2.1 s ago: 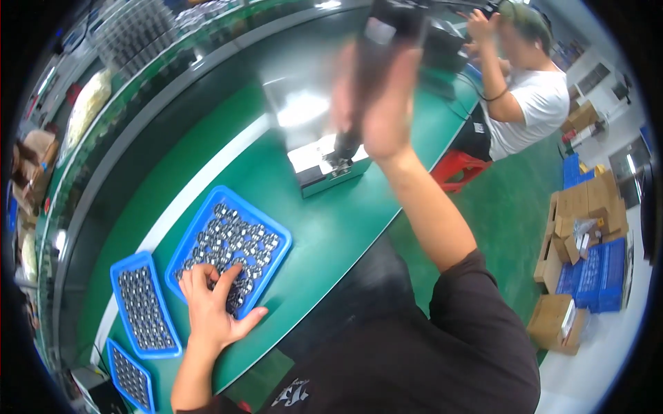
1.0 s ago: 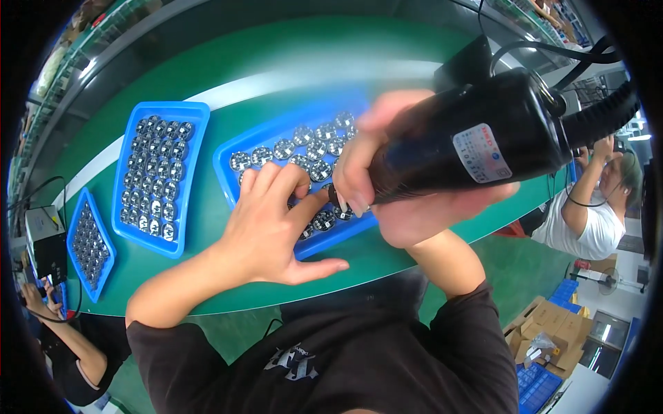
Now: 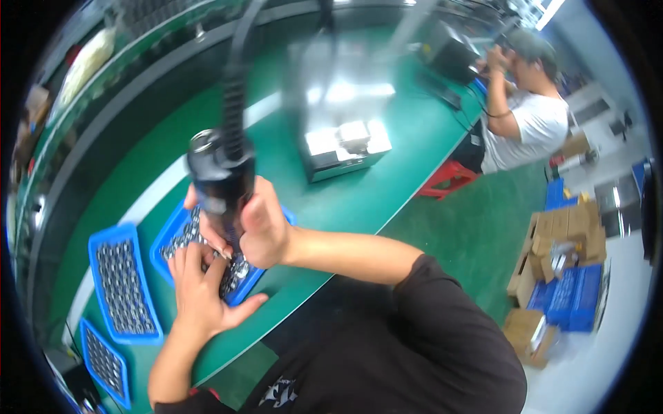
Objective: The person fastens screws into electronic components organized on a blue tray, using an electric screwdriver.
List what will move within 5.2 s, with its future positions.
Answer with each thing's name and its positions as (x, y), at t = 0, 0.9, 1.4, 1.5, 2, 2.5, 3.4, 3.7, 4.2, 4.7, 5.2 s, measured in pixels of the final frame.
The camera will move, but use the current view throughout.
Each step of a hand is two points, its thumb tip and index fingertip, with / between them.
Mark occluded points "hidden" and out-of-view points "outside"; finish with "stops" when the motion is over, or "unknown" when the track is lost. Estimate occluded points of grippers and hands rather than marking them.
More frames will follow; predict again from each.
black electric screwdriver: (223, 186) (433, 76) (468, 26) (471, 34) (406, 55) (360, 117) (246, 143) (285, 127) (413, 161) (390, 167) (324, 198)
small round electronic component: hidden hidden hidden hidden hidden hidden (241, 230) (241, 230) (245, 218) (282, 226) (335, 236)
left hand: (263, 302)/(229, 258) (258, 298)/(227, 251) (257, 298)/(230, 251) (257, 297)/(230, 251) (258, 297)/(227, 252) (266, 299)/(234, 250) (275, 299)/(247, 236) (275, 301)/(247, 239) (242, 228)/(245, 218) (252, 225)/(252, 216) (289, 259)/(307, 255)
right hand: (271, 208)/(191, 193) (486, 79)/(394, 53) (523, 74)/(446, 4) (518, 68)/(426, 8) (465, 43)/(373, 43) (471, 111)/(280, 83) (293, 143)/(208, 157) (364, 124)/(227, 133) (474, 155)/(374, 139) (433, 159)/(336, 166) (310, 236)/(311, 236)

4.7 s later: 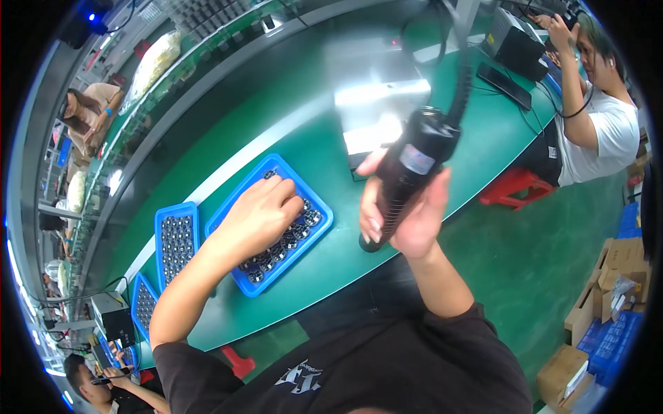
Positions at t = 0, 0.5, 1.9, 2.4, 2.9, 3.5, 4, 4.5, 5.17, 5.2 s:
black electric screwdriver: (409, 174) (343, 200) (437, 191) (353, 174) (383, 171) (476, 56) (422, 74) (289, 138) (264, 158) (263, 161)
small round electronic component: (298, 222) (330, 240) (402, 227) (322, 215) (291, 213) hidden hidden hidden hidden hidden
left hand: (293, 216)/(294, 208) (295, 253)/(307, 252) (348, 73)/(343, 61) (316, 214)/(312, 203) (288, 210)/(285, 205) (293, 212)/(287, 204) (265, 218)/(267, 210) (286, 268)/(279, 236) stops
right hand: (456, 166)/(357, 170) (319, 236)/(327, 235) (405, 220)/(408, 215) (331, 206)/(341, 210) (350, 198)/(347, 166) (550, 50)/(437, 30) (489, 44)/(384, 62) (351, 122)/(261, 130) (275, 162)/(251, 159) (273, 168)/(251, 164)

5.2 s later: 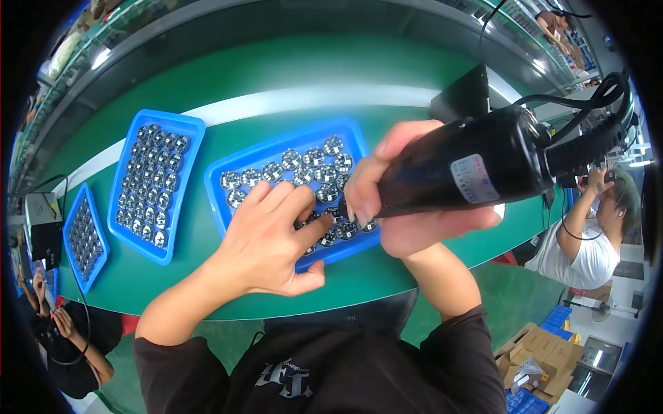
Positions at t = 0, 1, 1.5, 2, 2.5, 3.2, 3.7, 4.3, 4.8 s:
black electric screwdriver: (454, 169) (588, 181) (554, 233) (467, 185) (433, 202) (612, 218) (586, 205) (486, 146) (484, 140)
left hand: (315, 263)/(321, 223) (314, 255)/(324, 215) (321, 253)/(325, 217) (321, 255)/(320, 219) (322, 257)/(318, 225) (320, 254)/(325, 217) (353, 258)/(359, 225) (361, 253)/(363, 208) unknown
right hand: (517, 225)/(377, 133) (615, 202)/(566, 154) (599, 293)/(500, 146) (541, 247)/(392, 133) (484, 275)/(353, 159) (627, 253)/(589, 174) (611, 239)/(556, 149) (529, 193)/(415, 111) (517, 186)/(421, 120)

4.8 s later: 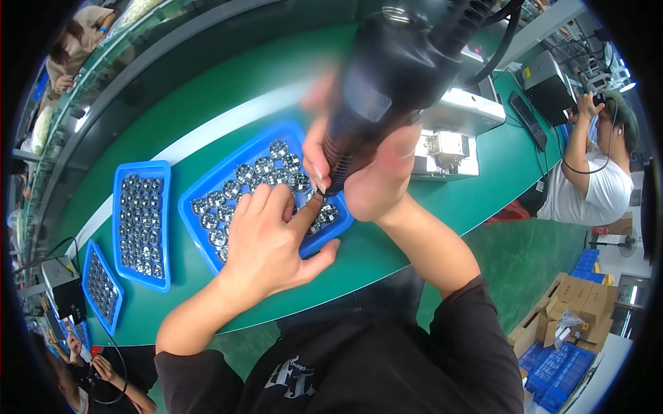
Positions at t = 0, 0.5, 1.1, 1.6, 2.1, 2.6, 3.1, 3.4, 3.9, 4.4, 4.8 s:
black electric screwdriver: (373, 98) (341, 113) (568, 100) (549, 148) (388, 143) (358, 151) (334, 146) (573, 134) (565, 117) (562, 126) (543, 114)
right hand: (416, 134)/(314, 104) (386, 176)/(291, 125) (610, 136)/(528, 61) (614, 202)/(419, 72) (493, 201)/(308, 113) (410, 190)/(281, 141) (388, 218)/(285, 142) (613, 180)/(504, 74) (618, 145)/(538, 51) (612, 153)/(536, 57) (591, 132)/(525, 48)

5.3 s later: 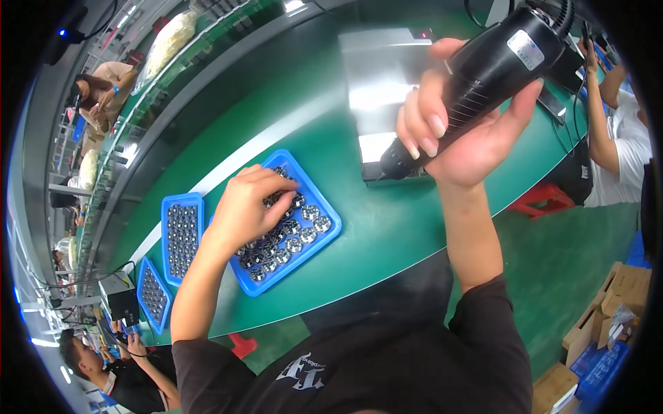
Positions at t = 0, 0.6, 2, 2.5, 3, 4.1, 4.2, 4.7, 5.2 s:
black electric screwdriver: (474, 91) (462, 91) hidden (453, 91) (465, 96) (459, 99) (459, 99) (459, 97) (524, 60)
left hand: (287, 196)/(293, 187) (281, 198)/(285, 187) (278, 209)/(296, 200) (278, 208)/(293, 198) (284, 208)/(298, 198) (290, 203)/(295, 195) (288, 203)/(294, 196) (293, 202)/(299, 194) (261, 191)/(264, 182)
right hand: (545, 88)/(421, 30) (526, 90)/(409, 42) unknown

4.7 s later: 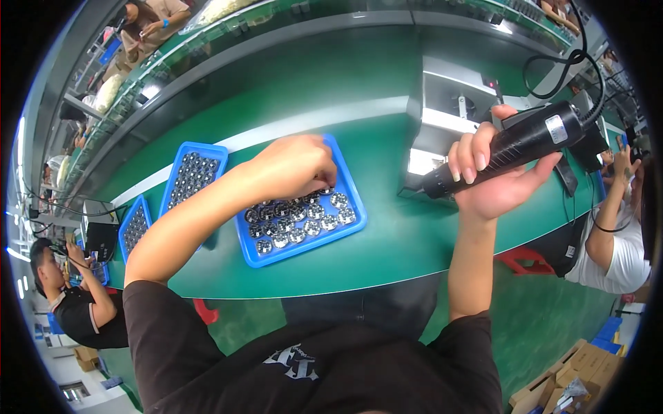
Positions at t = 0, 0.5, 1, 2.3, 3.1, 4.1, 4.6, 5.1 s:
black electric screwdriver: (510, 148) (571, 143) (529, 137) (342, 108) (548, 134) (341, 121) (341, 122) (339, 137)
left hand: (322, 186)/(331, 181) (301, 165)/(307, 159) (237, 222)/(245, 216) (331, 231)/(323, 190) (325, 221)/(323, 188) (315, 218)/(319, 187) (316, 218)/(320, 190) (319, 221)/(319, 194)
right hand: (561, 162)/(495, 98) (625, 178)/(549, 85) (591, 145)/(508, 100) (349, 117)/(315, 102) (614, 164)/(500, 103) (358, 136)/(307, 117) (350, 130)/(310, 123) (346, 164)/(308, 133)

